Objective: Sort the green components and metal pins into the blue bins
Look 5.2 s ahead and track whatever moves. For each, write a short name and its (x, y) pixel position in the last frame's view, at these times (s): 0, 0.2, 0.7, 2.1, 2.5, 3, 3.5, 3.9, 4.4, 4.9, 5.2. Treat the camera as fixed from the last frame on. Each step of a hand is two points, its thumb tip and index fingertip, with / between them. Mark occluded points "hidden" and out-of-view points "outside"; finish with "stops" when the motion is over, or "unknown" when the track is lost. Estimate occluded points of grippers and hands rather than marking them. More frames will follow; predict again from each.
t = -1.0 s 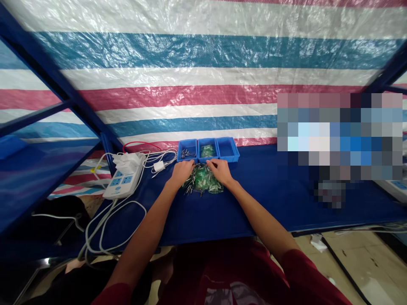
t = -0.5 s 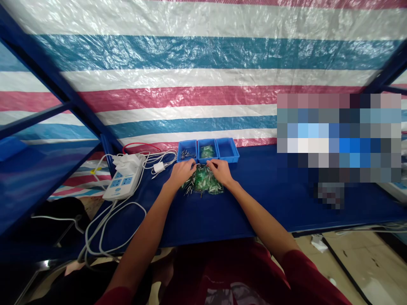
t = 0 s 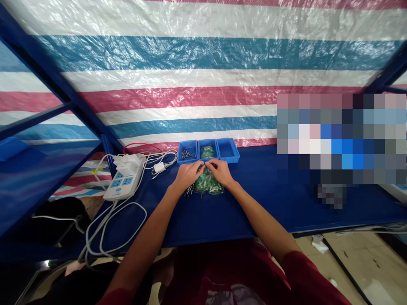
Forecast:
thin metal pin: hidden (205, 164) (203, 163) (205, 163) (205, 163) (192, 153) hidden hidden hidden hidden hidden
left hand: (203, 166)/(202, 166) (204, 166)/(203, 164) (202, 163)/(200, 165) (205, 165)/(203, 162) (203, 164)/(204, 165) (191, 153)/(192, 155) (204, 167)/(202, 165) (202, 168)/(203, 168) (201, 162)/(203, 163) (202, 162)/(202, 162) (201, 162)/(202, 165)
right hand: (206, 162)/(206, 169) (207, 161)/(208, 168) (206, 161)/(206, 164) (207, 162)/(206, 168) (208, 160)/(208, 166) (213, 157)/(208, 161) (210, 159)/(208, 162) (210, 160)/(207, 163) (208, 161)/(206, 164) stops

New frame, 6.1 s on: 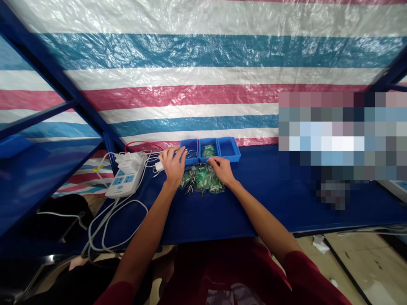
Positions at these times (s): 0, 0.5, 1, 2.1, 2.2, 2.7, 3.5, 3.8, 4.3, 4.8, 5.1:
left hand: (185, 154)/(185, 150) (202, 171)/(200, 166) (201, 171)/(201, 171) (203, 162)/(205, 162) (202, 160)/(205, 160) (203, 161)/(203, 166) (203, 160)/(203, 167) (204, 162)/(202, 167) (202, 160)/(202, 167) (200, 160)/(201, 159) (200, 161)/(200, 164)

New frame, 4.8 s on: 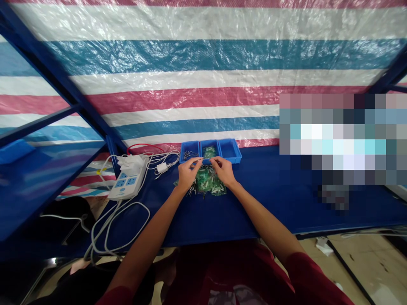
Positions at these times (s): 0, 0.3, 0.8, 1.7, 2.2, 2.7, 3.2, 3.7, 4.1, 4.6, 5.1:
thin metal pin: (205, 158) (205, 159) (207, 162) (183, 149) hidden hidden hidden hidden hidden hidden hidden
thin metal pin: hidden hidden hidden hidden hidden hidden hidden (207, 163) (206, 162) (204, 164) (200, 155)
left hand: (202, 161)/(203, 160) (201, 163)/(201, 165) (205, 165)/(208, 164) (182, 155)/(183, 152) (203, 167)/(201, 167) (203, 167)/(203, 167) (203, 167)/(204, 168) (205, 164)/(206, 165) (204, 162)/(204, 162) (203, 162)/(204, 167) (198, 159)/(198, 161)

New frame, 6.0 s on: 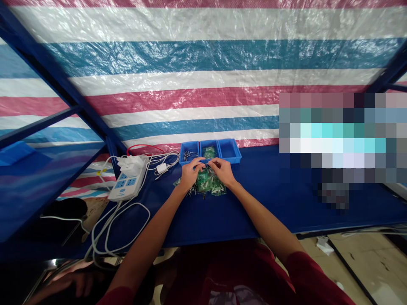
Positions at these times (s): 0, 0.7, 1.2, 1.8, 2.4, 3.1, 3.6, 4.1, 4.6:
thin metal pin: hidden hidden hidden hidden hidden (206, 161) (205, 163) (205, 162) (184, 152)
left hand: (203, 163)/(205, 159) (189, 154)/(189, 152) (202, 169)/(202, 169) (202, 169)/(203, 170) (202, 168)/(202, 169) (203, 162)/(204, 162) (204, 162)/(205, 164) (202, 161)/(201, 167) (185, 155)/(187, 154)

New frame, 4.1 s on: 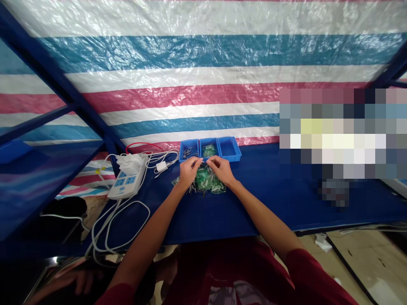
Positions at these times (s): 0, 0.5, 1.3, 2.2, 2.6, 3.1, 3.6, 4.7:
thin metal pin: (204, 160) (184, 150) hidden hidden hidden hidden hidden hidden
left hand: (202, 159)/(201, 165) (184, 154)/(187, 152) (205, 170)/(205, 170) (204, 160)/(200, 155) (202, 158)/(202, 164) (191, 153)/(193, 159) (197, 181)/(192, 164) (200, 168)/(197, 161)
right hand: (208, 161)/(208, 165) (212, 158)/(209, 159) (213, 164)/(210, 165) (210, 159)/(208, 158) (208, 161)/(209, 162) (210, 158)/(210, 155) (212, 181)/(211, 164) (214, 177)/(209, 168)

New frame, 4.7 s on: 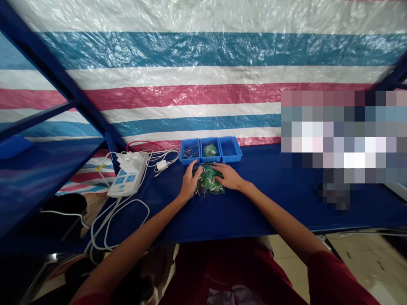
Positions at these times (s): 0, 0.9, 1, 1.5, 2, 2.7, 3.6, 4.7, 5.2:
left hand: (200, 168)/(198, 160) (209, 159)/(205, 154) (207, 160)/(203, 156) (206, 162)/(204, 164) (201, 158)/(201, 166) (206, 161)/(204, 161) (196, 156)/(196, 160) (202, 160)/(201, 159) (199, 157)/(203, 161)
right hand: (215, 177)/(209, 168) (214, 155)/(213, 152) (215, 157)/(211, 156) (211, 161)/(210, 160) (211, 161)/(210, 163) (212, 160)/(209, 159) (215, 158)/(214, 151) (209, 163)/(206, 157) (208, 163)/(208, 165)

